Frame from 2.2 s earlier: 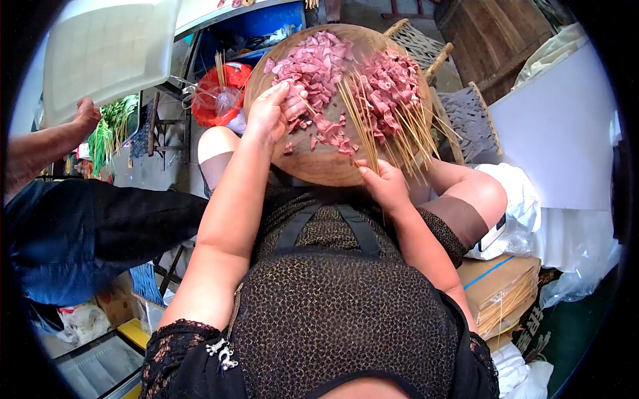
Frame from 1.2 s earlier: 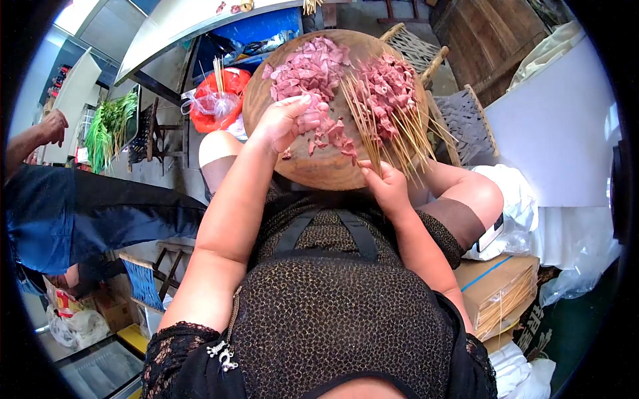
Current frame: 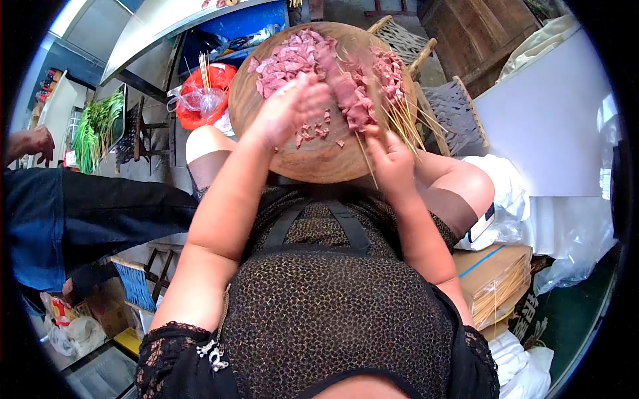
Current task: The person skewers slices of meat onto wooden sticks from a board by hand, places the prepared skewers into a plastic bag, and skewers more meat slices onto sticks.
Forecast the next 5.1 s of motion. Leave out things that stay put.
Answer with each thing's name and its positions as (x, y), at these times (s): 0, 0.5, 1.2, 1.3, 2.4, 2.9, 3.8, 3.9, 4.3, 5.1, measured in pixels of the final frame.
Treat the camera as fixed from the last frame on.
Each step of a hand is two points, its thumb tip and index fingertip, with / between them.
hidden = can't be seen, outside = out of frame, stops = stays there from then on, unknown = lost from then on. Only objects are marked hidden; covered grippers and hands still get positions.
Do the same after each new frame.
bunch of bare wooden sticks: (376, 105) (412, 93) (341, 121) (345, 121) (343, 125) (347, 123) (358, 110) (358, 111) (356, 114) (340, 126)
single meat skewer: (347, 100) (355, 129) hidden hidden hidden hidden hidden hidden hidden hidden
single meat skewer: hidden hidden (313, 123) (314, 124) (315, 131) (320, 130) (327, 109) (327, 110) (326, 115) (313, 134)
raw meat slice: hidden hidden (274, 97) (275, 97) (289, 103) (291, 97) (331, 117) (331, 117) (329, 122) (320, 143)
left hand: (306, 78)/(317, 79) (283, 114)/(276, 106) (267, 86)/(274, 87) (267, 86)/(273, 86) (282, 91)/(288, 91) (279, 85)/(290, 83) (300, 77)/(306, 81) (297, 66)/(297, 60) (292, 82)/(291, 78) (270, 88)/(278, 89)
right hand: (371, 141)/(368, 130) (406, 132)/(396, 130) (344, 157)/(342, 156) (345, 158)/(341, 153) (342, 161)/(339, 154) (345, 158)/(342, 151) (349, 144)/(345, 138) (349, 144)/(345, 139) (347, 148)/(344, 142) (341, 165)/(338, 160)

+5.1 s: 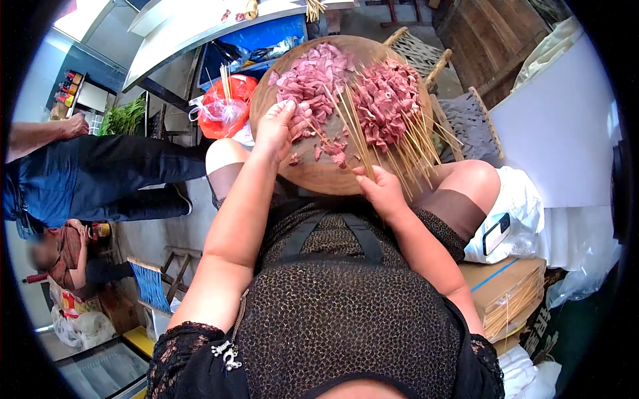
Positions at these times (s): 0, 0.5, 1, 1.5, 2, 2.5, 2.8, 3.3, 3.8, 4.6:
bunch of bare wooden sticks: (357, 140) (361, 140) (363, 135) (367, 137) (369, 136) (376, 132) (375, 136) (359, 143) stops
single meat skewer: (332, 148) (335, 147) (338, 146) (342, 148) (342, 144) (344, 133) (343, 135) (330, 149) stops
raw meat slice: (337, 156) (339, 154) (343, 152) (346, 153) (345, 150) (351, 143) (350, 146) (340, 160) stops
raw meat slice: (297, 112) (307, 115) (314, 113) (315, 115) (331, 126) (340, 127) (340, 131) (329, 148) stops
raw meat slice: hidden hidden hidden hidden hidden hidden (292, 110) (294, 122) (298, 124) (305, 122)
left hand: (290, 102)/(297, 103) (296, 103)/(306, 102) (304, 100)/(310, 99) (302, 99)/(314, 98) (323, 113)/(331, 113) (291, 112)/(297, 104) (293, 115)/(293, 109) (288, 111)/(294, 110) (292, 113)/(296, 110) (294, 109)/(304, 108)
right hand: (358, 178)/(355, 173) (358, 176)/(355, 170) (361, 173)/(358, 167) (364, 173)/(360, 166) (361, 171)/(358, 165) (367, 165)/(364, 158) (367, 167)/(364, 161) (360, 179)/(357, 173) stops

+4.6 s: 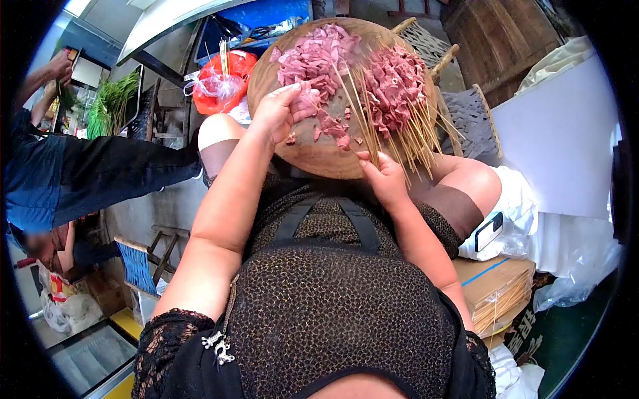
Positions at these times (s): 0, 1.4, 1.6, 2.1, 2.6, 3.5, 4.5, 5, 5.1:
bunch of bare wooden sticks: (366, 126) (355, 123) (362, 118) (377, 115) (363, 122) (377, 123) (358, 127) (369, 127) (373, 125)
single meat skewer: (335, 131) (337, 136) (342, 122) (346, 109) (331, 122) (346, 117) (330, 129) (338, 127) (340, 124)
raw meat slice: (308, 101) (329, 108) (337, 109) (340, 96) (321, 111) (340, 105) (322, 120) hidden hidden
raw meat slice: hidden hidden hidden hidden hidden hidden (301, 96) (319, 103) (324, 101)
left hand: (298, 86)/(307, 86) (325, 91)/(334, 93) (335, 97)/(344, 100) (301, 116)/(292, 112) (291, 95)/(295, 90) (289, 100)/(290, 84) (292, 87)/(298, 82) (311, 92)/(320, 89) (310, 89)/(321, 88)
right hand: (362, 164)/(358, 158) (355, 162)/(350, 158) (356, 157)/(352, 152) (368, 148)/(362, 142) (364, 165)/(358, 159) (372, 160)/(366, 155) (364, 167)/(359, 162) (367, 164)/(362, 158) (370, 164)/(365, 156)

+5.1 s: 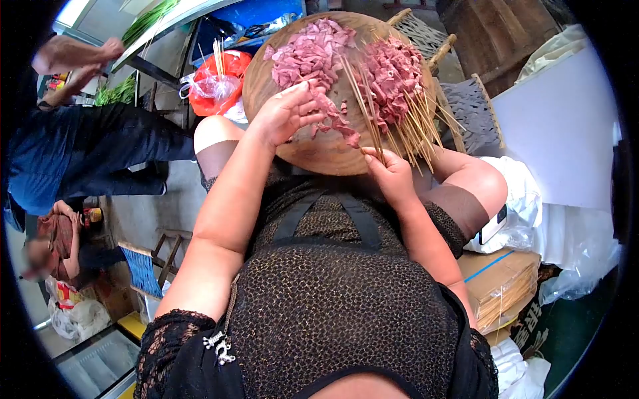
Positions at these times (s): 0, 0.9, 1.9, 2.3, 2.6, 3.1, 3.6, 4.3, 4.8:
bunch of bare wooden sticks: (370, 120) (393, 125) (358, 100) (552, 115) (489, 108) (468, 112) stops
single meat skewer: (336, 120) (375, 128) stops
left hand: (303, 86)/(315, 84) (311, 81)/(309, 71) (300, 103)/(299, 90) (285, 98)/(288, 86) (297, 95)/(299, 85) (279, 76)/(283, 65) (269, 71)/(275, 59) (257, 72)/(262, 60) (263, 66)/(267, 56)
right hand: (368, 159)/(363, 152) (381, 162)/(370, 162) (361, 134)/(362, 119) (539, 138)/(533, 125) (491, 135)/(492, 133) (518, 119)/(511, 113) (594, 286)/(587, 282) unknown

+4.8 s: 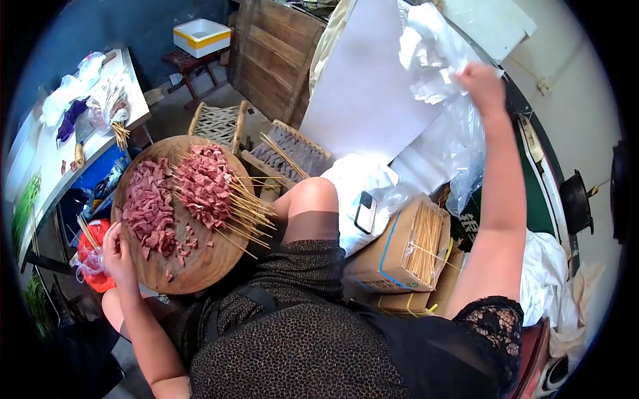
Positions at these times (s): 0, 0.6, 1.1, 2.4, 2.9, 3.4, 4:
clear plastic bag: (437, 58) (253, 151) (160, 262) (191, 254) (216, 272) (214, 294) (203, 291)
left hand: (120, 235)/(119, 225) (160, 234)/(184, 226) (161, 273)/(164, 258) (189, 293)/(175, 289) (180, 290)/(177, 295) (203, 300)/(205, 283) (188, 299)/(191, 284)
right hand: (455, 78)/(467, 78) (254, 222)/(266, 211) (184, 312)/(148, 306) (179, 283)/(174, 276) (228, 242)/(223, 254) (193, 280)/(200, 284) (234, 232)/(229, 197)

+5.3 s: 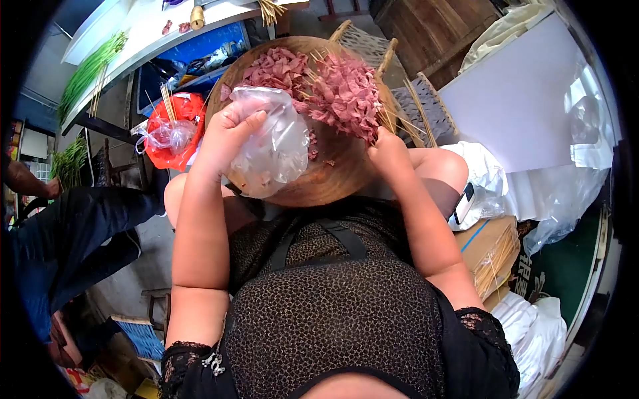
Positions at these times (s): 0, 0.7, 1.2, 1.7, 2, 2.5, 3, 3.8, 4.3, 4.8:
bunch of meat skewers: (347, 100) (373, 98) (349, 85) (348, 94) (386, 60) (367, 76) (414, 68) (416, 97) (390, 46) (537, 72)
clear plastic bag: (268, 142) (260, 138) (264, 153) (277, 164) (276, 162) (270, 153) (268, 160) (250, 138) (287, 160) (274, 46)
left hand: (265, 116)/(271, 105) (249, 110)/(254, 99) (258, 126)/(260, 112) (279, 141)/(294, 122) (273, 138)/(282, 120) (268, 124)/(269, 113) (250, 128)/(246, 123) (200, 112)/(210, 106) (260, 156)/(256, 110) (223, 142)/(232, 118)
right hand: (372, 146)/(377, 138) (354, 136)/(358, 130) (388, 130)/(389, 125) (421, 125)/(417, 117) (414, 112)/(417, 98) (386, 120)/(388, 113) (395, 125)/(397, 110) (362, 146)/(364, 144) (335, 112)/(341, 107) (412, 90)/(420, 90)

